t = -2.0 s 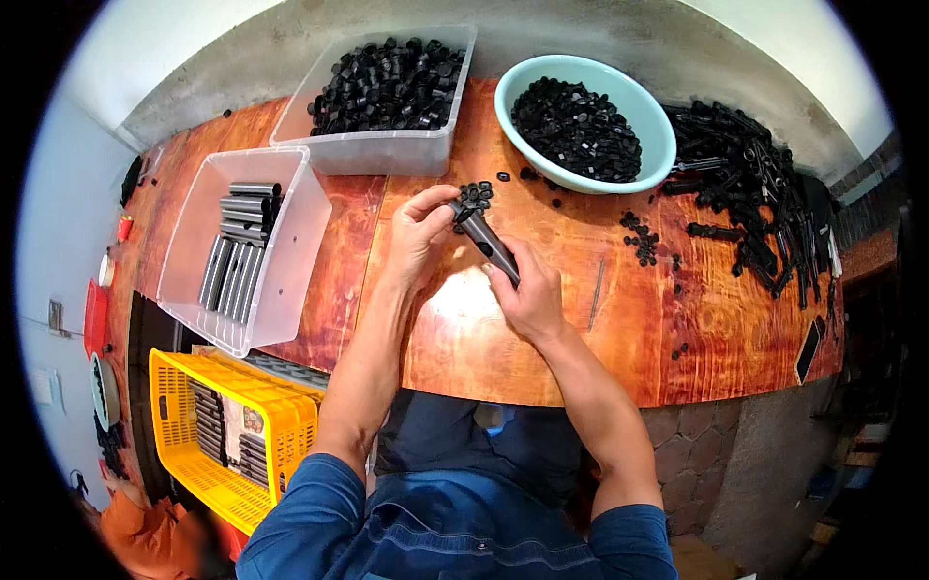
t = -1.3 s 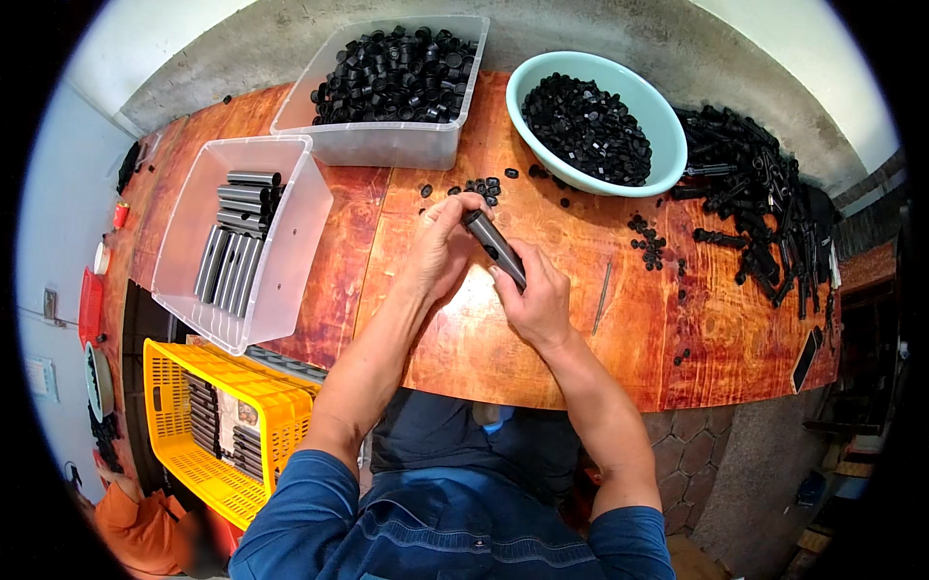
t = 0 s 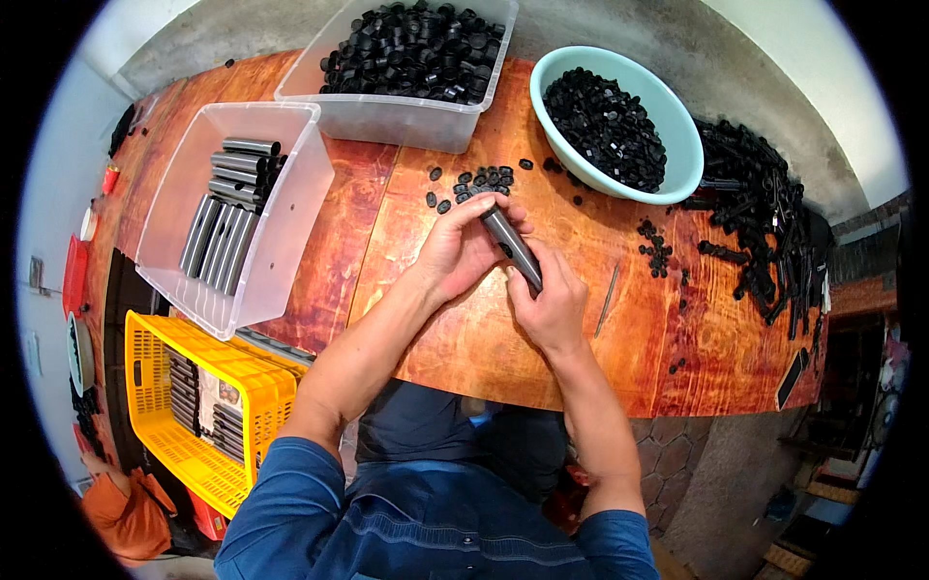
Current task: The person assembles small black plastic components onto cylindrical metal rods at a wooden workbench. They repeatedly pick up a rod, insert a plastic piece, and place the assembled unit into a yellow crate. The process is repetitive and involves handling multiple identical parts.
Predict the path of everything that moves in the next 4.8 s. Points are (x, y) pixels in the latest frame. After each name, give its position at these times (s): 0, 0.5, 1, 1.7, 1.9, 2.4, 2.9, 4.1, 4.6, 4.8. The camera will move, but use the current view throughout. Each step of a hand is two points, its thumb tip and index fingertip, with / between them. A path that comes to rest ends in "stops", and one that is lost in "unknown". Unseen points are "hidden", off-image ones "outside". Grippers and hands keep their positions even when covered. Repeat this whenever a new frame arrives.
gray metal tube with black core: (512, 248) (515, 255) (514, 257) (505, 249) (494, 243) (508, 241) (508, 250) (487, 217) (493, 225) (493, 226)
left hand: (484, 197)/(502, 200) (487, 197)/(525, 206) (489, 200)/(528, 209) (470, 178)/(513, 186) (460, 173)/(504, 178) (492, 189)/(507, 178) (542, 260)/(522, 262) (479, 185)/(504, 188) (520, 216)/(516, 198) (522, 223)/(517, 204)
right hand: (515, 265)/(528, 238) (515, 271)/(526, 248) (510, 273)/(510, 265) (516, 261)/(503, 241) (508, 266)/(499, 242) (529, 260)/(505, 242) (505, 282)/(507, 259) (531, 188)/(526, 176) (533, 217)/(532, 209) (529, 227)/(527, 216)

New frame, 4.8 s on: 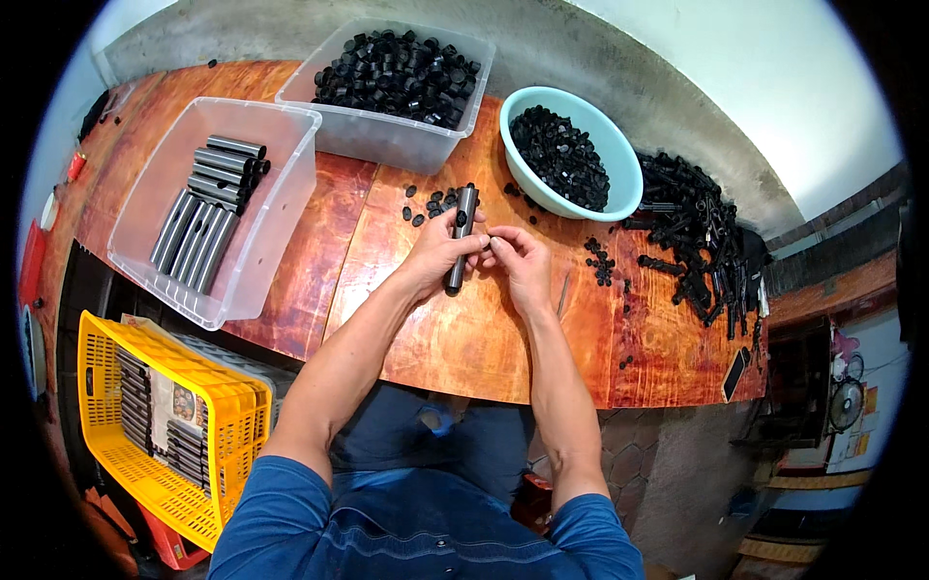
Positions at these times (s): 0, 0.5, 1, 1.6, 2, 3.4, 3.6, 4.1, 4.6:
gray metal tube with black core: (460, 239) (461, 244) (482, 255) (486, 260) (478, 263) (488, 269) (486, 268) (482, 274) (480, 274)
left hand: (487, 237)/(481, 221) (489, 239)/(481, 224) (479, 231)/(498, 235) (488, 236)/(502, 240) (489, 233)/(499, 243) (502, 250)/(508, 263) (502, 249)/(503, 263) stops
right hand: (491, 241)/(489, 232) (487, 256)/(496, 238) (495, 254)/(503, 234) (499, 252)/(505, 237) (492, 254)/(498, 240) (511, 241)/(526, 216) stops

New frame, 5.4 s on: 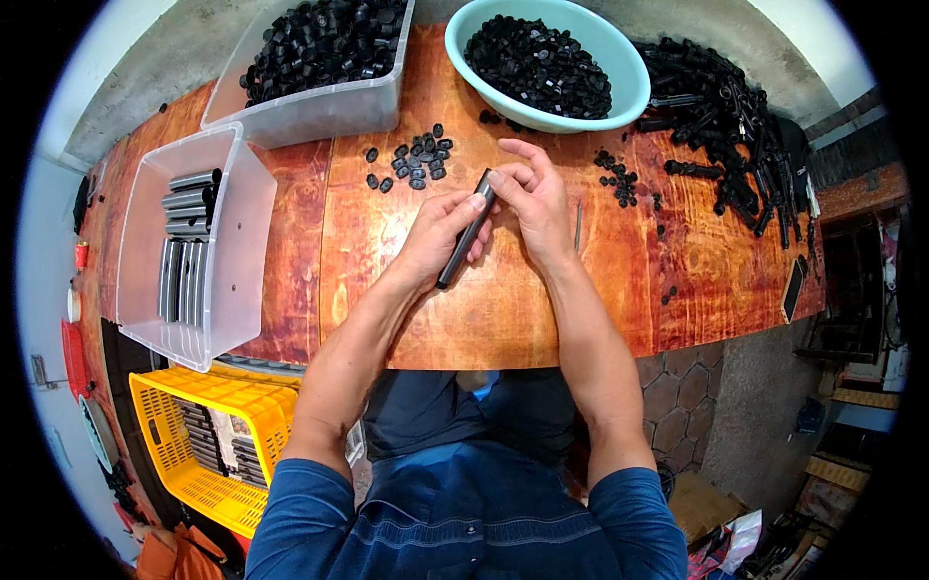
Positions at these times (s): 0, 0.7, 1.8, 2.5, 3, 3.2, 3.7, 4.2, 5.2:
gray metal tube with black core: (467, 229) (465, 209) (458, 227) (455, 239) (462, 228) (429, 235) (363, 377) (225, 446) (262, 436)
left hand: (481, 194)/(495, 211) (467, 223)/(471, 192) (462, 241)/(458, 215) (466, 250)/(463, 227) (471, 240)/(466, 217) (434, 209)/(430, 184) (360, 365)/(359, 334) (220, 443)/(209, 444) (254, 431)/(237, 434)
right hand: (492, 175)/(501, 145) (484, 202)/(478, 189) (469, 171)/(473, 176) (458, 161)/(467, 162) (464, 146)/(473, 154) (492, 137)/(490, 159) (497, 128)/(498, 148) (506, 120)/(511, 141) (524, 123)/(531, 140)

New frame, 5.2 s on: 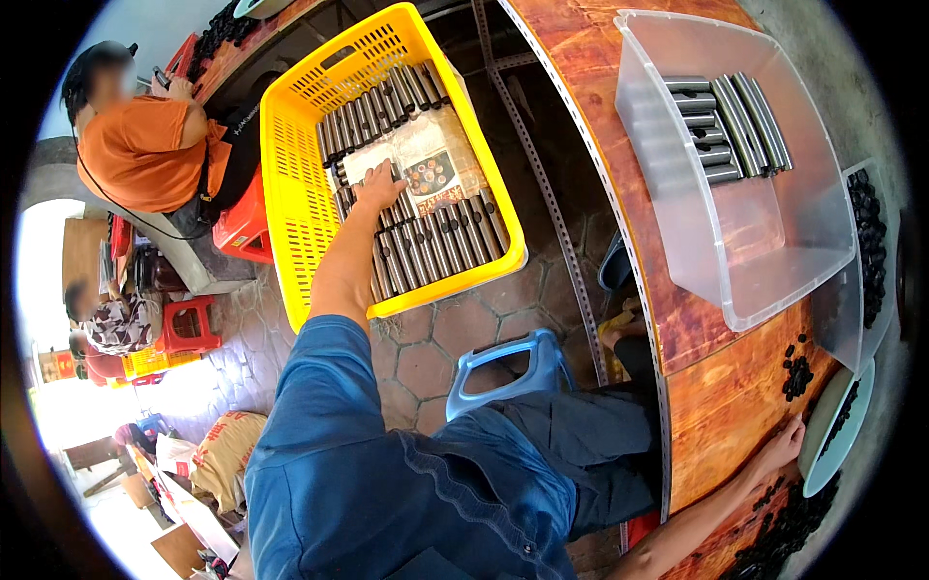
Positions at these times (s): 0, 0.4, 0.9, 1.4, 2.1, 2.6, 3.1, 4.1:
gray metal tube with side hole: hidden hidden hidden hidden (827, 398) (780, 400) (788, 401) (784, 408)
left hand: (405, 184)/(387, 160) (406, 185)/(390, 161) (628, 37)/(655, 23) (659, 98)/(671, 84) (842, 412)/(846, 388) (800, 384)/(803, 397) (807, 386)/(808, 392) (804, 398)/(806, 401)
right hand: (801, 417)/(787, 421) (797, 414)/(783, 425) (792, 410)/(777, 421) (793, 400)/(781, 404) (791, 396)/(780, 396) (792, 407)/(781, 408) (794, 424)/(789, 423) (750, 531)/(747, 537)

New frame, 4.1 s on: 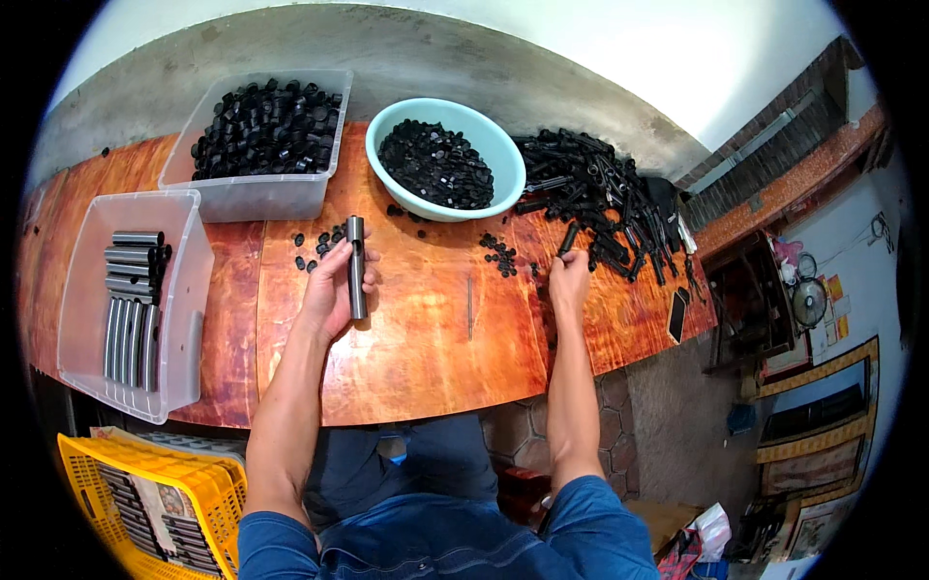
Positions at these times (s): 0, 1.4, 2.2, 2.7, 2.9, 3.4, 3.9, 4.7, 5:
gray metal tube with side hole: (357, 268) (366, 301) (361, 286) (342, 266) (340, 265) (336, 262) (348, 266) (386, 244) (379, 242)
long black plastic insert: (568, 242) (414, 318) (381, 275) (390, 340) (385, 336) (382, 336) (381, 330) (402, 317) (400, 314)
left hand: (349, 243)/(366, 230) (389, 286)/(395, 283) (389, 267)/(382, 268) (315, 240)/(344, 235) (312, 241)/(337, 236) (305, 236)/(334, 228) (320, 240)/(348, 233) (379, 254)/(399, 247) (373, 252)/(393, 253)
right hand: (557, 258)/(564, 260) (451, 273)/(442, 257) (395, 303)/(391, 300) (403, 361)/(412, 348) (400, 360)/(408, 346) (396, 356)/(402, 341) (392, 349)/(397, 332) (404, 337)/(410, 325) (401, 334)/(408, 321)

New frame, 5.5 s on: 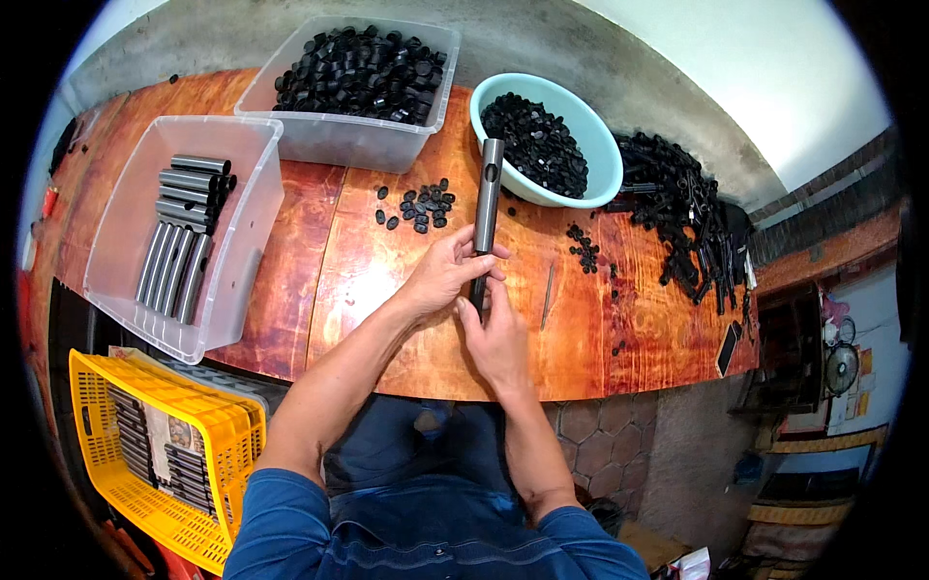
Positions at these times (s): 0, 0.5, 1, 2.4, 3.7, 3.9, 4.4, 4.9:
gray metal tube with side hole: (488, 197) (520, 220) (532, 224) (513, 207) (427, 255) (423, 256) (439, 262) (445, 260)
long black plastic insert: (478, 281) (477, 305) (470, 299) (471, 293) (458, 338) (453, 332) (455, 331) (465, 318)
left hand: (496, 258)/(498, 232) (504, 278)/(518, 259) (496, 276)/(508, 266) (483, 249)/(496, 249) (390, 208)/(428, 220) (384, 208)/(421, 219) (404, 215)/(442, 227) (421, 213)/(447, 224)
right hand: (466, 300)/(483, 283) (526, 202)/(514, 202) (547, 203)/(531, 206) (521, 214)/(510, 204) (510, 366)/(541, 300) (503, 375)/(540, 304) (491, 310)/(507, 263) (519, 274)/(492, 256)

